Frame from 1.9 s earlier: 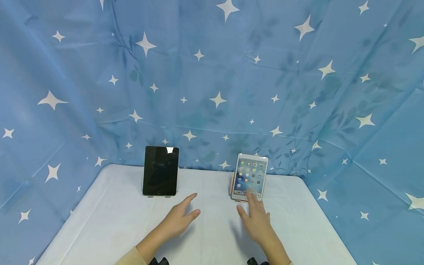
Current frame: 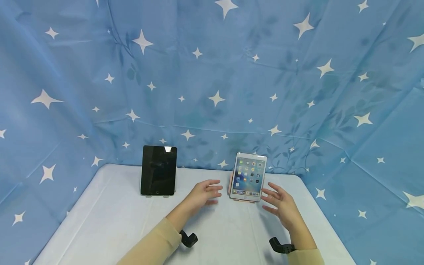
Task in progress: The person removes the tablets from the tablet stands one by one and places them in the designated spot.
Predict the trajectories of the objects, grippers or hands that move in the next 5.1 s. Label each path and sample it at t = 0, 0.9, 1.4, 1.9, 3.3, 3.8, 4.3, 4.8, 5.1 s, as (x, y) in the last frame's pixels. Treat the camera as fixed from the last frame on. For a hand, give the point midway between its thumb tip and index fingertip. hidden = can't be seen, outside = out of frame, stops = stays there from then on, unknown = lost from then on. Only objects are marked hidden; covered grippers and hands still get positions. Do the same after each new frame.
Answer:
left hand: (223, 188) (225, 177) (225, 173) (229, 167) (236, 160) (237, 159) (240, 160) stops
right hand: (272, 189) (274, 180) (276, 177) (277, 173) (272, 164) stops

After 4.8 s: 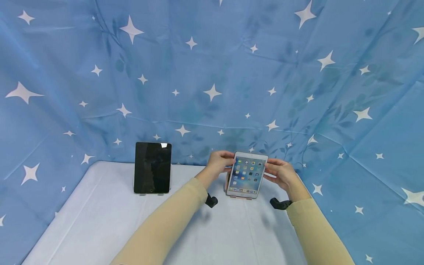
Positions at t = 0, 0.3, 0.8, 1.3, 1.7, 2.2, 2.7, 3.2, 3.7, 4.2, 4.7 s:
white tablet: (247, 175) (247, 175) (248, 177) (247, 181) (246, 186) (244, 191) (243, 196) (242, 202) (241, 207) (241, 213) (241, 217)
left hand: (239, 158) (240, 158) (239, 157) (238, 160) (236, 163) (234, 168) (232, 173) (231, 179) (229, 184) (229, 190) (229, 195)
right hand: (268, 162) (269, 163) (269, 162) (267, 165) (266, 167) (263, 172) (262, 176) (260, 182) (259, 186) (257, 192) (257, 197)

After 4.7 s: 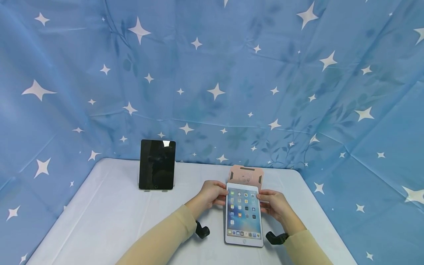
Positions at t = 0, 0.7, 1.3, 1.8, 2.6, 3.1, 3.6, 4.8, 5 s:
white tablet: (243, 213) (244, 219) (245, 223) (245, 226) (246, 228) stops
left hand: (232, 192) (232, 197) (232, 200) (230, 201) (226, 202) (226, 202) (225, 202) (225, 200) (222, 199)
right hand: (259, 194) (259, 199) (259, 203) (260, 204) (261, 206) (263, 206) (265, 205) (267, 200) (266, 198)

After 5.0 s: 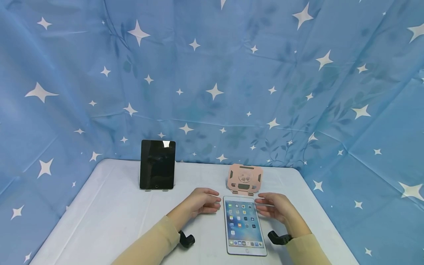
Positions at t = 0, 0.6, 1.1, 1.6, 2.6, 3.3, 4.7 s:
left hand: (222, 198) (208, 196) (195, 195) (182, 192) (162, 187) (144, 182) (134, 159)
right hand: (265, 196) (254, 190) (245, 186) (230, 182) (218, 180) (208, 177) (185, 160)

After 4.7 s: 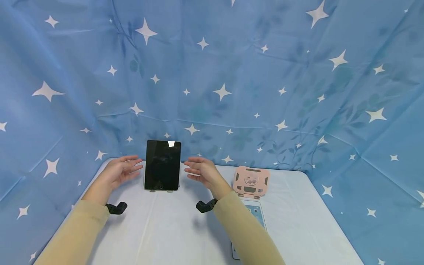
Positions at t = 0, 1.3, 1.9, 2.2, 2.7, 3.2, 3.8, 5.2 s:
black tablet: (163, 165) (163, 165) (163, 166) (162, 166) (161, 165) (161, 170) (160, 176) (158, 195)
left hand: (139, 159) (148, 147) (150, 148) (149, 148) (148, 148) (149, 150) (149, 154) (149, 172)
right hand: (191, 161) (184, 152) (181, 152) (181, 152) (180, 151) (181, 154) (182, 158) (180, 175)

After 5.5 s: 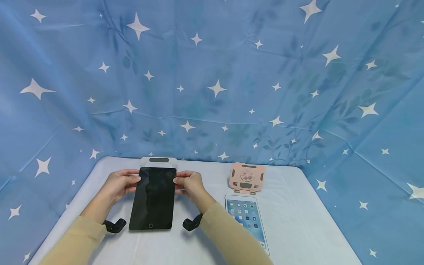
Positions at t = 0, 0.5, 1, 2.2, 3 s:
black tablet: (154, 197) (152, 205) (152, 210) (150, 218) (151, 221)
left hand: (145, 175) (144, 182) (143, 187) (139, 195) (137, 196)
right hand: (176, 177) (175, 184) (175, 190) (176, 197) (178, 200)

